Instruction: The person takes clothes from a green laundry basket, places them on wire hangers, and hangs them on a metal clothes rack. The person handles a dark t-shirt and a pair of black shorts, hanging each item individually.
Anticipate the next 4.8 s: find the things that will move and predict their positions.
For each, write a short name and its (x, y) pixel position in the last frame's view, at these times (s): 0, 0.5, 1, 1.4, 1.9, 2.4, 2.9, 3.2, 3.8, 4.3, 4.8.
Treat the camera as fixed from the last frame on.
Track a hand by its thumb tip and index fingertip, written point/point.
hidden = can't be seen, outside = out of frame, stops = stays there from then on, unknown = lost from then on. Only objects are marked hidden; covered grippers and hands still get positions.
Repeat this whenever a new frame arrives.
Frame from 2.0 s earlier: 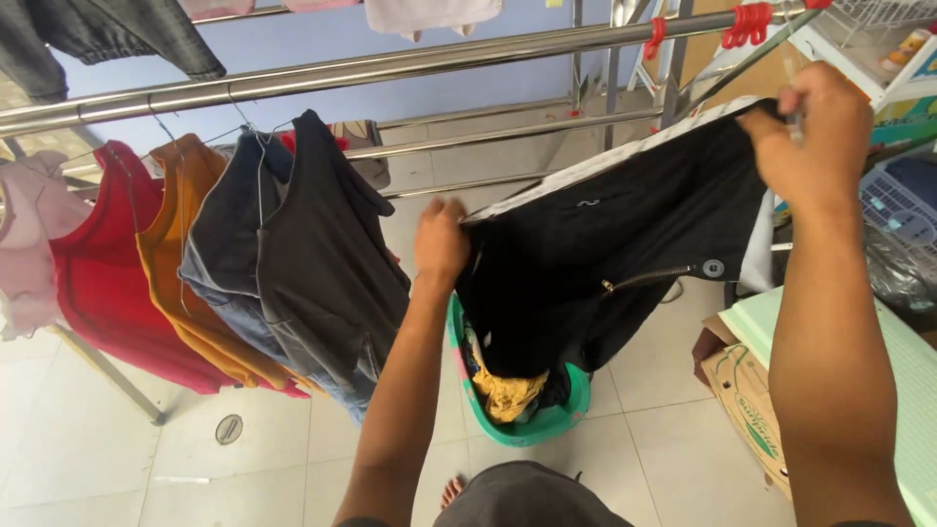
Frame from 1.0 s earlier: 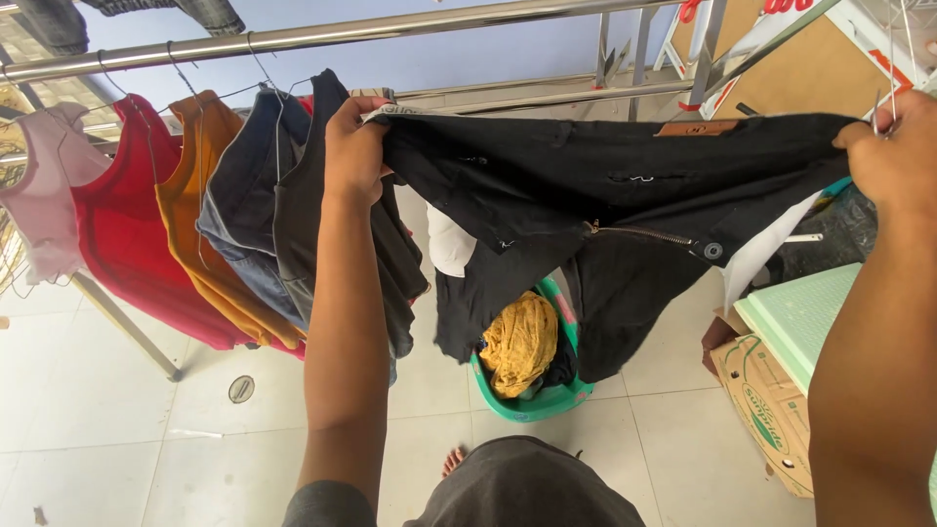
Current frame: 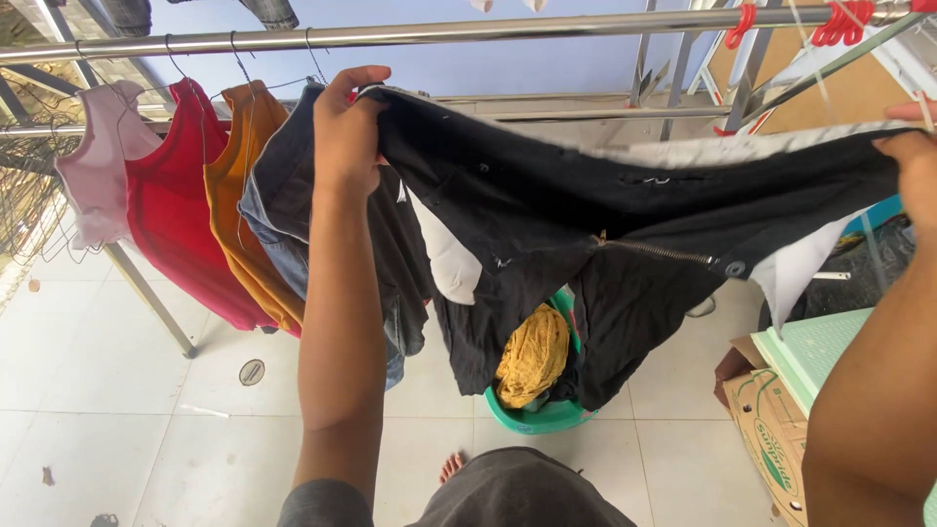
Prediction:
black shorts: (600, 227) (563, 241) (542, 280) (537, 268) (543, 255) (498, 231) (571, 322) (593, 320) (567, 295) (570, 311) (636, 294)
white wire hanger: (893, 161) (593, 145) (536, 175) (561, 150) (591, 185) (575, 229) (575, 216) (599, 207) (565, 214) (604, 218) (661, 211)
left hand: (378, 103)/(389, 71) (556, 101)/(559, 70) (518, 226)/(516, 155) (581, 311)/(576, 319) (520, 232)/(512, 217) (613, 221)/(612, 200) (618, 254)/(610, 238) (568, 274)/(564, 297) (584, 254)/(585, 254) (668, 302)/(676, 310) (554, 239)/(542, 253)
right hand: (871, 132)/(872, 109) (589, 212)/(593, 181) (569, 199)/(563, 191) (554, 187)/(557, 186) (613, 204)/(587, 185) (602, 277)/(578, 242) (572, 193)/(552, 172) (601, 171)/(583, 155) (567, 213)/(547, 191) (595, 187)/(575, 167) (654, 193)/(621, 183)

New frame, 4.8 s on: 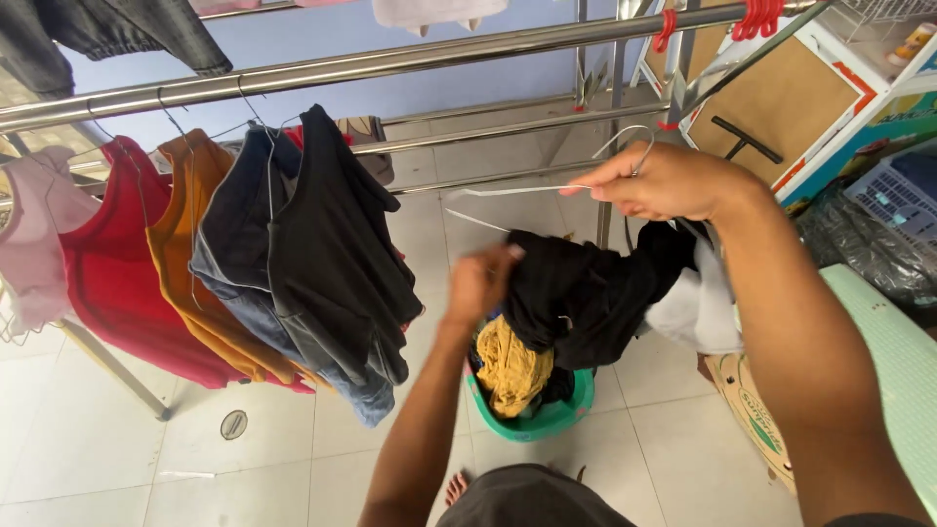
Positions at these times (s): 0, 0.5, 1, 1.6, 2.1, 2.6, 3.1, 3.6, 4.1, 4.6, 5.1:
black shorts: (600, 293) (573, 274) (556, 272) (609, 303) (562, 281) (604, 304) (610, 325) (581, 265) (630, 286) (606, 366) (541, 285)
white wire hanger: (608, 212) (649, 182) (594, 198) (649, 209) (676, 207) (670, 204) (652, 244) (643, 216) (685, 210) (649, 265) (614, 239)
left hand: (513, 249)/(505, 265) (476, 227)/(478, 240) (647, 294)/(635, 306) (521, 258)/(504, 274) (415, 207)/(412, 220) (505, 239)/(498, 252) (468, 209)/(475, 212) (577, 351)/(565, 338) (613, 344)/(613, 317) (621, 274)/(618, 279) (608, 315)/(602, 328)
right hand: (599, 196)/(566, 189) (647, 140)/(619, 148) (576, 165)/(564, 165) (640, 182)/(616, 189) (669, 168)/(641, 181) (657, 176)/(631, 184) (635, 213)/(614, 221) (646, 141)/(623, 147) (691, 109)/(649, 128) (631, 197)/(621, 221) (625, 169)/(605, 191)

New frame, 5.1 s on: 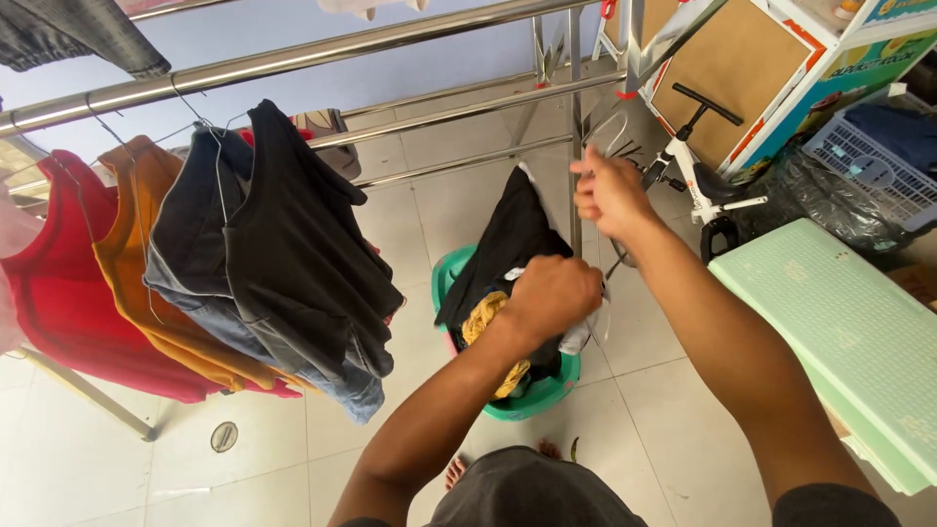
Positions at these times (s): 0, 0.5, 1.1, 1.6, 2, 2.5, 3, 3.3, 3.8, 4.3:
black shorts: (520, 263) (603, 262) (577, 288) (576, 300) (564, 293) (540, 237) (574, 242) (604, 267) (619, 255) (601, 236)
white wire hanger: (589, 212) (610, 169) (651, 181) (580, 222) (626, 195) (611, 192) (613, 141) (700, 115) (718, 109) (680, 88)
left hand: (587, 288)/(583, 301) (480, 264)/(478, 271) (451, 225)/(454, 223) (552, 271)/(544, 299) (412, 210)/(412, 223) (541, 282)/(533, 298) (526, 270)/(503, 290) (523, 310)/(498, 343) (490, 252)/(482, 223) (476, 159)/(470, 171)
right hand: (594, 141)/(576, 165) (600, 144)/(580, 139) (654, 153)/(635, 170) (587, 200)/(563, 204) (620, 177)/(591, 177) (611, 111)/(588, 116) (679, 31)/(686, 62) outside outside/(812, 31) (696, 31)/outside

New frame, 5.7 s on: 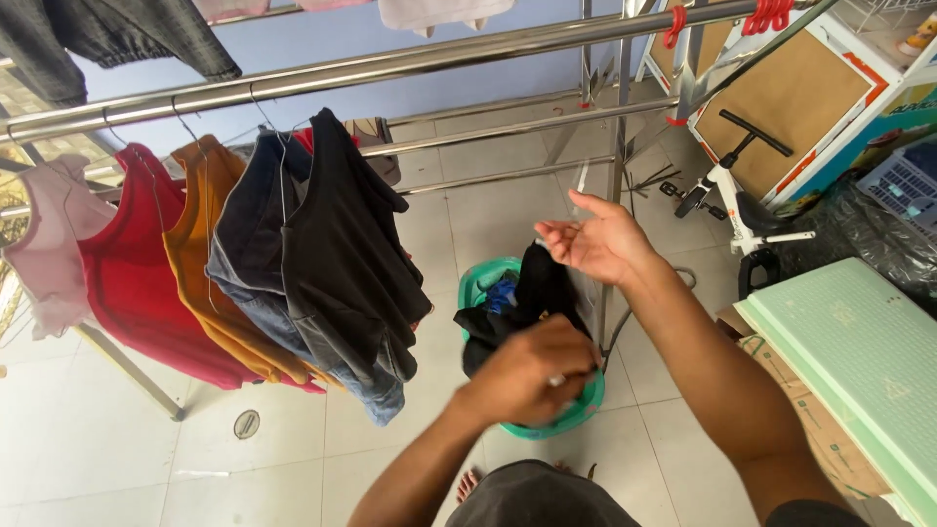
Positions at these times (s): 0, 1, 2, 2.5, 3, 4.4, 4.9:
black shorts: (534, 307) (603, 307) (597, 315) (589, 320) (621, 337) (590, 339) (574, 337)
white wire hanger: (578, 249) (665, 233) (638, 237) (640, 243) (641, 241) (637, 252) (631, 235)
left hand: (594, 374)/(587, 383) (523, 240)/(523, 259) (466, 235)/(464, 240) (480, 258)/(480, 272) (512, 285)/(512, 287) (465, 286)/(458, 290) (461, 292)/(450, 311)
right hand: (574, 192)/(548, 224) (663, 213)/(635, 228) (625, 218)/(610, 235) (624, 220)/(611, 237) (637, 218)/(616, 242) (632, 237)/(604, 247) (621, 207)/(587, 211)

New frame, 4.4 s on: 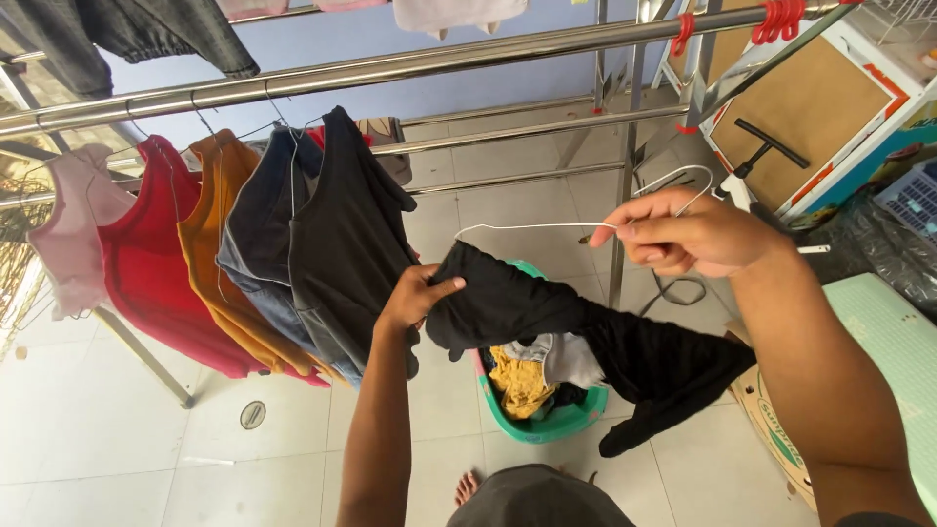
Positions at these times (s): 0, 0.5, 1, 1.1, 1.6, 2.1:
black shorts: (586, 340) (571, 338) (571, 297) (565, 292) (599, 308) (602, 319)
white wire hanger: (630, 252) (624, 235) (635, 189) (629, 181) (668, 172) (711, 165)
left hand: (464, 284)/(457, 288) (461, 291)/(450, 308) (438, 276)/(415, 273) (458, 277)/(451, 289) (585, 318)/(575, 318) (570, 341)/(558, 342)
right hand: (624, 236)/(598, 246) (614, 207)/(581, 211) (619, 158)/(584, 159) (614, 152)/(578, 145) (669, 89)/(619, 94) (710, 132)/(653, 111)

